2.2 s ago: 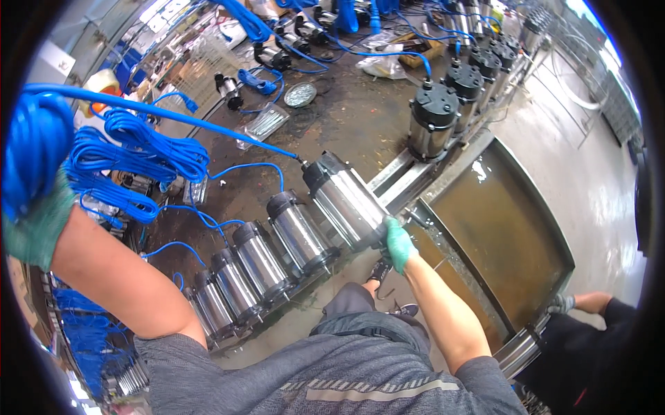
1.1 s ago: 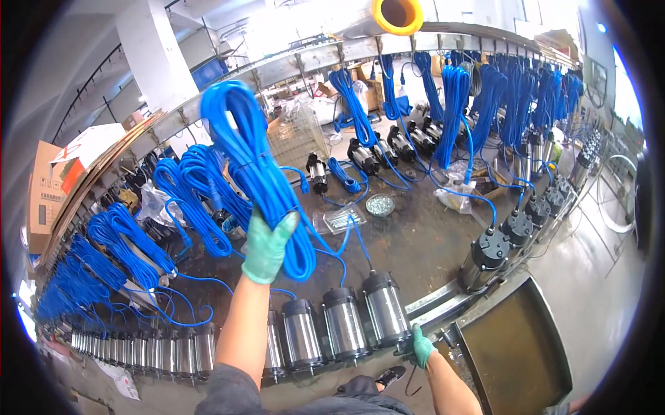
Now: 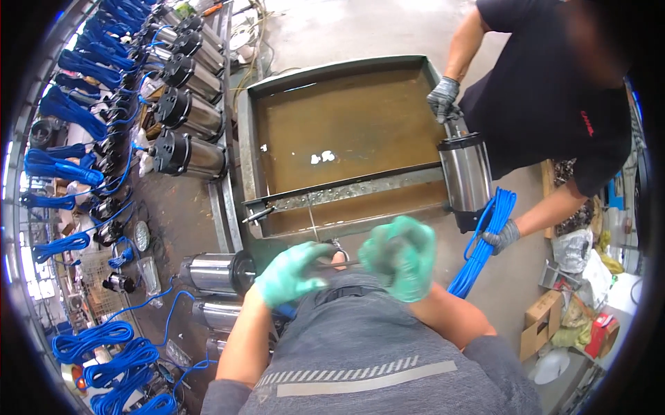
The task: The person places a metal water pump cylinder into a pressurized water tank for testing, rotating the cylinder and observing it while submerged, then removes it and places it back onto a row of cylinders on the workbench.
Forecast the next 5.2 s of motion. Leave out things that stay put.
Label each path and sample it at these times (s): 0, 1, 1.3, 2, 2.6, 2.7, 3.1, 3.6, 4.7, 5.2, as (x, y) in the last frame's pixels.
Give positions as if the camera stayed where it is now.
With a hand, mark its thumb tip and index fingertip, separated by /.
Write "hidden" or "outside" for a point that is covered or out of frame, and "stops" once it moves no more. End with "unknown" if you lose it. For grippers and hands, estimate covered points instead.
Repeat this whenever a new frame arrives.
steel pump cylinder with black end caps: (467, 181) (467, 181) (467, 181) (467, 181) (467, 181) (467, 181) (467, 181) (467, 181) (376, 202) (370, 204)
coiled blue power cable: (484, 241) (484, 241) (484, 241) (484, 241) (484, 241) (170, 248) (143, 243) (188, 227) (197, 229) (197, 229)
thin metal hook: (341, 262) (510, 275) (488, 250) (443, 205) hidden hidden hidden hidden (437, 223) (437, 223)
metal air nozzle with hose: hidden hidden (477, 188) (477, 188) (477, 188) (477, 188) (477, 188) (477, 188) (476, 167) (465, 181)
left hand: (333, 282)/(331, 249) (286, 217)/(286, 209) (281, 245)/(283, 243) (286, 259)/(286, 250) (164, 253)/(186, 216) (136, 262)/(166, 215) (122, 240)/(144, 213) (148, 224)/(161, 227) (323, 209)/(301, 202) (304, 202)/(297, 200)
right hand: (387, 240)/(388, 255) (541, 266)/(530, 276) (487, 257)/(479, 255) (449, 206)/(453, 203) (469, 216)/(468, 215) (470, 219)/(468, 219) (470, 224)/(468, 225) (466, 240)/(469, 232) (468, 174)/(472, 175) (460, 178)/(459, 176)

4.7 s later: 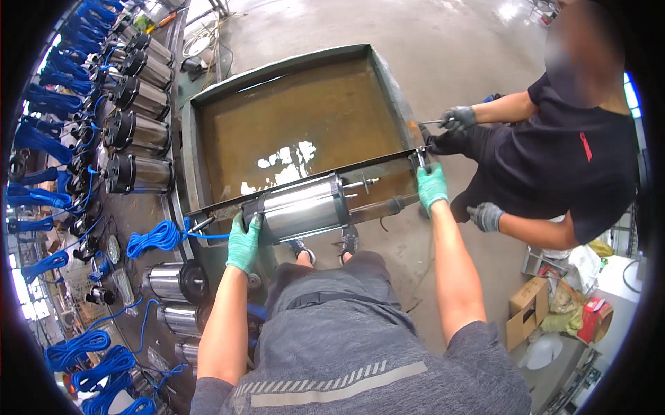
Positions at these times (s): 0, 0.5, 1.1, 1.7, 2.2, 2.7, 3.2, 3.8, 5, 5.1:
metal air nozzle with hose: (422, 160) (401, 179) hidden hidden hidden (396, 202) (373, 182) (375, 184) stops
left hand: (258, 217)/(241, 210) (238, 212)/(235, 209) (253, 198)/(257, 204) (251, 208)/(249, 203) (250, 221)/(237, 204) (247, 211)/(239, 206) (242, 209)/(238, 205) stops
right hand: (418, 167)/(424, 168) (402, 174)/(401, 171) (354, 169)/(369, 174) (344, 190)/(354, 193) (340, 201)/(348, 202) (387, 204)/(390, 202) (366, 163)/(362, 164) (369, 163)/(364, 165) (373, 170)/(369, 171) (373, 169)/(369, 171)

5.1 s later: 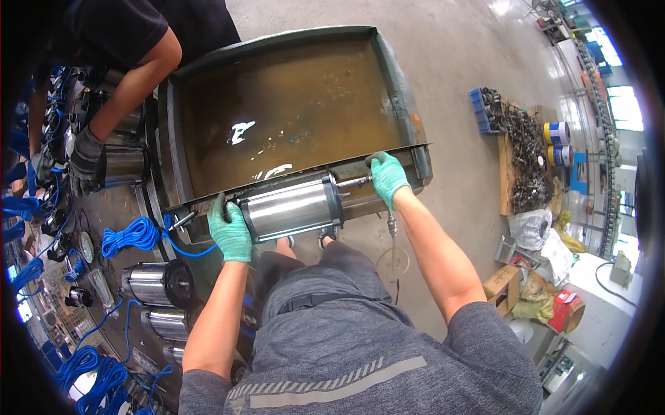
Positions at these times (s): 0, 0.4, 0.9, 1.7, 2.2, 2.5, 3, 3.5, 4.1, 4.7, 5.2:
metal air nozzle with hose: (377, 179) (373, 176) (419, 158) (422, 168) stops
short metal tube fitting: (182, 221) (182, 221) (182, 221) (182, 221) (182, 221) (182, 221) (185, 219) (189, 219) (217, 213) (219, 210) (223, 209)
left hand: (230, 203)/(222, 194) (226, 200)/(219, 191) (225, 200)/(220, 193) (240, 200)/(236, 193) (245, 211)/(249, 214) (253, 226)/(245, 215) (196, 223)/(185, 208) (189, 215)/(187, 213) (210, 202)/(214, 211) (223, 215)/(223, 197) (229, 216)/(226, 203)
right hand: (373, 160)/(367, 161) (368, 157)/(364, 157) (424, 154)/(423, 144) (316, 177)/(327, 156) (325, 163)/(338, 157) (338, 174)/(337, 160) (339, 177)/(336, 166) stops

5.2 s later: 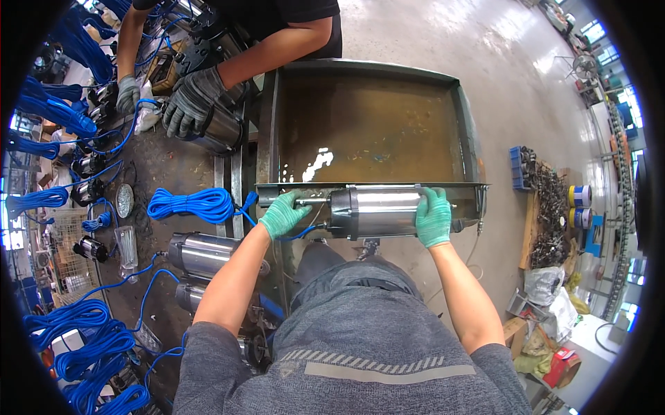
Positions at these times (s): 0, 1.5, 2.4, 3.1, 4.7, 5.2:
short metal tube fitting: (313, 201) (308, 204) (303, 199) (303, 200) (308, 199) (297, 200)
left hand: (311, 211)/(308, 199) (304, 207)/(296, 199) (299, 206)/(295, 205) (297, 206)/(296, 193) (301, 194)/(309, 196) (296, 213)/(289, 197)
right hand: (424, 198)/(421, 189) (418, 205)/(420, 191) (409, 199)/(412, 192) stops

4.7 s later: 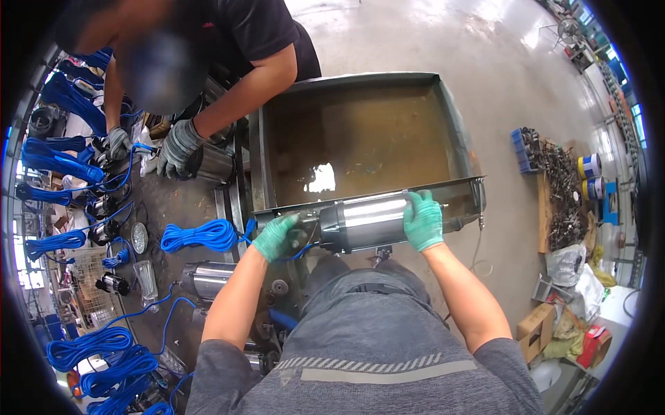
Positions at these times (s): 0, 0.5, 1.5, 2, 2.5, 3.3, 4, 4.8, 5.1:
metal air nozzle with hose: (479, 197) (479, 197) (479, 198) (320, 240) (284, 241) (285, 238) (283, 242) (478, 210) (476, 196)
short metal tube fitting: (306, 218) (298, 220) (311, 220) (311, 220) (307, 227) (307, 234) (296, 233) (304, 221) (304, 221)
left hand: (298, 214)/(307, 215) (298, 232)/(290, 218) (305, 238)/(294, 223) (288, 217)/(299, 219) (280, 213)/(284, 222) (285, 217)/(289, 225) (278, 216)/(282, 225) (369, 217)/(359, 203) (296, 253)/(291, 245)
right hand: (409, 204)/(409, 194) (405, 205)/(406, 194) (475, 207)/(467, 212) (345, 268)/(349, 255) (403, 208)/(408, 196) (407, 208)/(406, 199) (397, 206)/(401, 199) (473, 233)/(476, 230) (472, 216)/(479, 215)

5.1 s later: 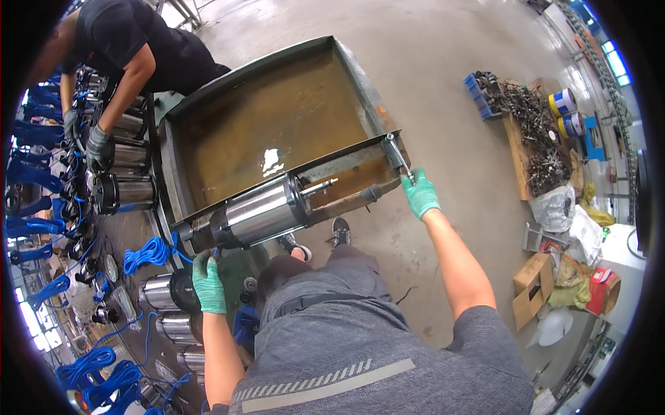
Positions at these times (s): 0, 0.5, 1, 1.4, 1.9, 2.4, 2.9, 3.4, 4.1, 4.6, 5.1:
steel pump cylinder with black end caps: (260, 213) (260, 213) (260, 213) (260, 213) (260, 213) (260, 213) (250, 212) (238, 216) (190, 173) (240, 166) (246, 171)
thin metal hook: (368, 207) (389, 226) (417, 249) (404, 191) (366, 206) (334, 188) (323, 189) (292, 190) (247, 133) (285, 139) (292, 148)
short metal tube fitting: (199, 229) (199, 229) (199, 229) (199, 229) (199, 229) (199, 229) (202, 225) (197, 233) (154, 199) (201, 188) (210, 192)
left hand: (211, 257)/(208, 251) (207, 272)/(199, 265) (213, 273)/(204, 260) (204, 244)/(201, 242) (203, 237)/(205, 240) (191, 242)/(189, 242) (196, 231)/(194, 237) (193, 235)/(195, 240) (151, 201)/(159, 207) (196, 193)/(200, 198) (203, 200)/(206, 196)
right hand: (403, 178)/(414, 175) (377, 199)/(381, 191) (445, 223)/(435, 221) (432, 198)/(432, 207) (382, 183)/(393, 199) (342, 160)/(352, 180) (331, 158)/(344, 181) (305, 133)/(306, 154) (250, 82)/(251, 99) (280, 113)/(282, 122) (286, 131)/(291, 140)

